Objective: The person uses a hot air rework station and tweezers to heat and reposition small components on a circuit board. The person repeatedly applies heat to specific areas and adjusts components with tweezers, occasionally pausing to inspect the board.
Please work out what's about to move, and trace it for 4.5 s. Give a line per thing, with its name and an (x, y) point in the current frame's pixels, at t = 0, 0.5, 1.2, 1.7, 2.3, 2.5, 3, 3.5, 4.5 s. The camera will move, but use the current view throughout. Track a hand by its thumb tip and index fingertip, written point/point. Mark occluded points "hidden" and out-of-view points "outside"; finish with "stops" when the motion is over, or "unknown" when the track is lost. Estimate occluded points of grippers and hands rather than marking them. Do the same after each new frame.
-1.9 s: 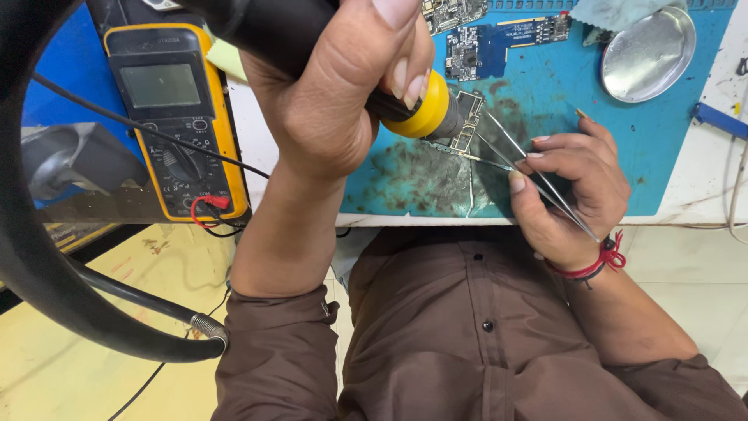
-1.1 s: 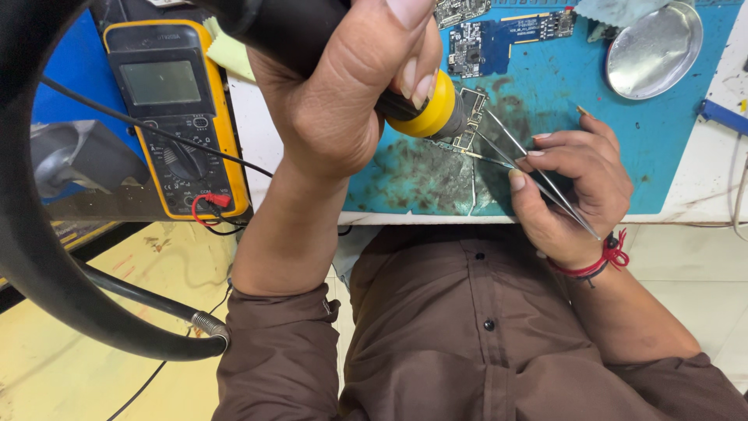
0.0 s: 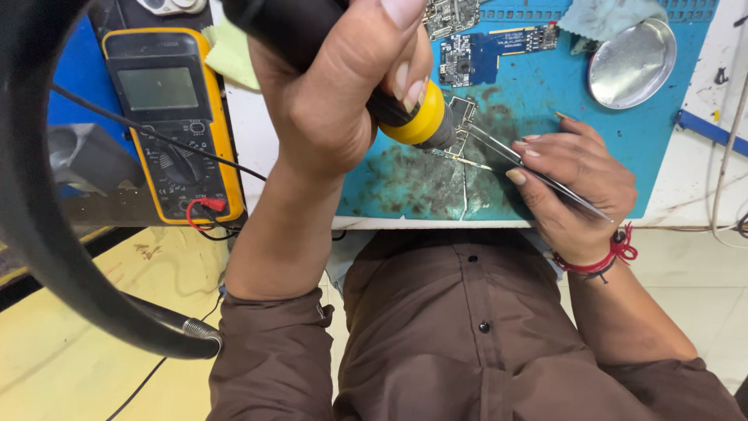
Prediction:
black and yellow hot air gun: (360, 80) (360, 82) (356, 84) (359, 73) (369, 68) (375, 67) stops
left hand: (397, 5)/(416, 40) outside/(406, 51) (393, 1)/(411, 56) (390, 7)/(402, 61) (414, 26)/(440, 28) (425, 33)/(448, 24) (426, 32)/(449, 22) (431, 24)/(449, 33) (430, 32)/(456, 18)

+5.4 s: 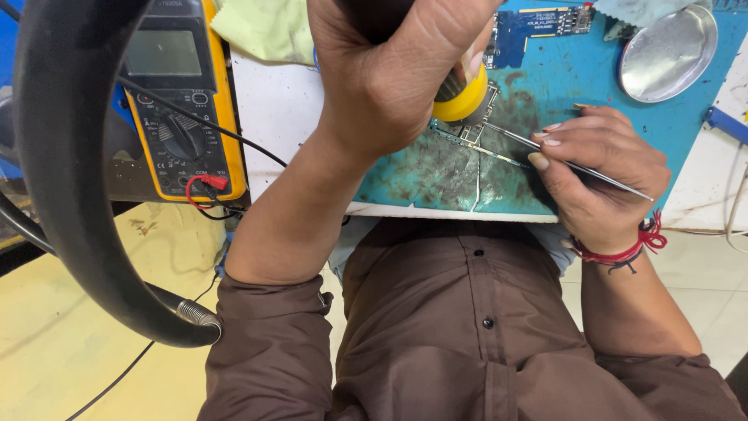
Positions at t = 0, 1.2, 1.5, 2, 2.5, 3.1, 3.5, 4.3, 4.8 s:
black and yellow hot air gun: (418, 42) (418, 43) (418, 43) (418, 42) (417, 42) (416, 41) (416, 42) (418, 42) (400, 39)
left hand: (483, 3)/outside (482, 6)/outside (481, 10)/outside (481, 5)/outside (478, 4)/outside (475, 7)/outside (476, 4)/(506, 2) (478, 8)/(510, 3) outside/(461, 42)

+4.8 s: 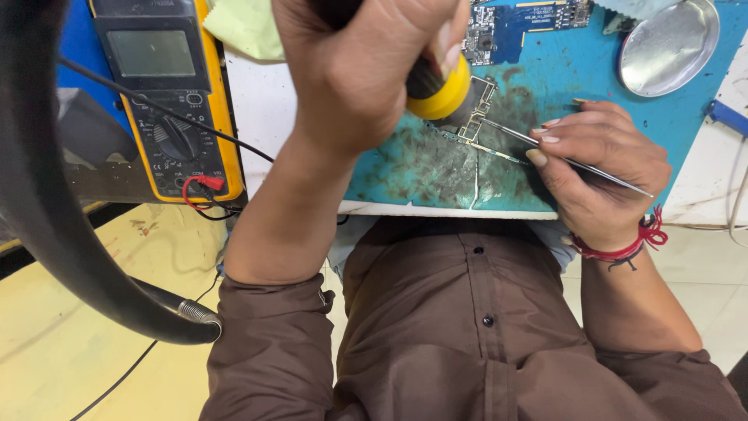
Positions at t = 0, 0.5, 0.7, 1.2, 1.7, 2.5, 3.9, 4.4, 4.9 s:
black and yellow hot air gun: (389, 37) (387, 49) (392, 49) (392, 51) (394, 52) (390, 49) (410, 36) stops
left hand: outside/(451, 40) outside/(458, 17) outside/(451, 35) outside/(450, 33) outside/(445, 40) outside/(447, 20) outside/(461, 25) outside/(465, 25) outside/(468, 20)

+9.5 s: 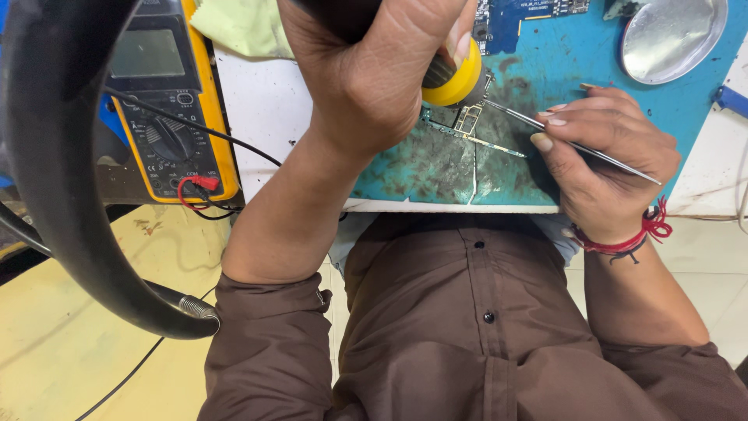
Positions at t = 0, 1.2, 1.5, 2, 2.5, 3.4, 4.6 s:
black and yellow hot air gun: (406, 30) (404, 31) (374, 34) (366, 40) (370, 43) stops
left hand: outside/(469, 18) outside/(469, 15) outside/(399, 30) outside/(372, 28) outside/(380, 26) outside/(385, 27) outside/(387, 24)

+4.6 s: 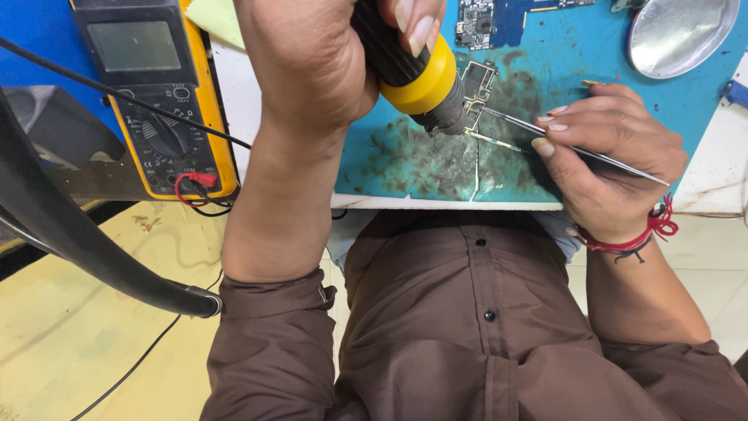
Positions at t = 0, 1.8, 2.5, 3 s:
black and yellow hot air gun: (376, 34) (405, 32) (411, 29) (412, 30)
left hand: outside/(391, 19) outside/(457, 30) outside/(481, 9) outside/(482, 14)

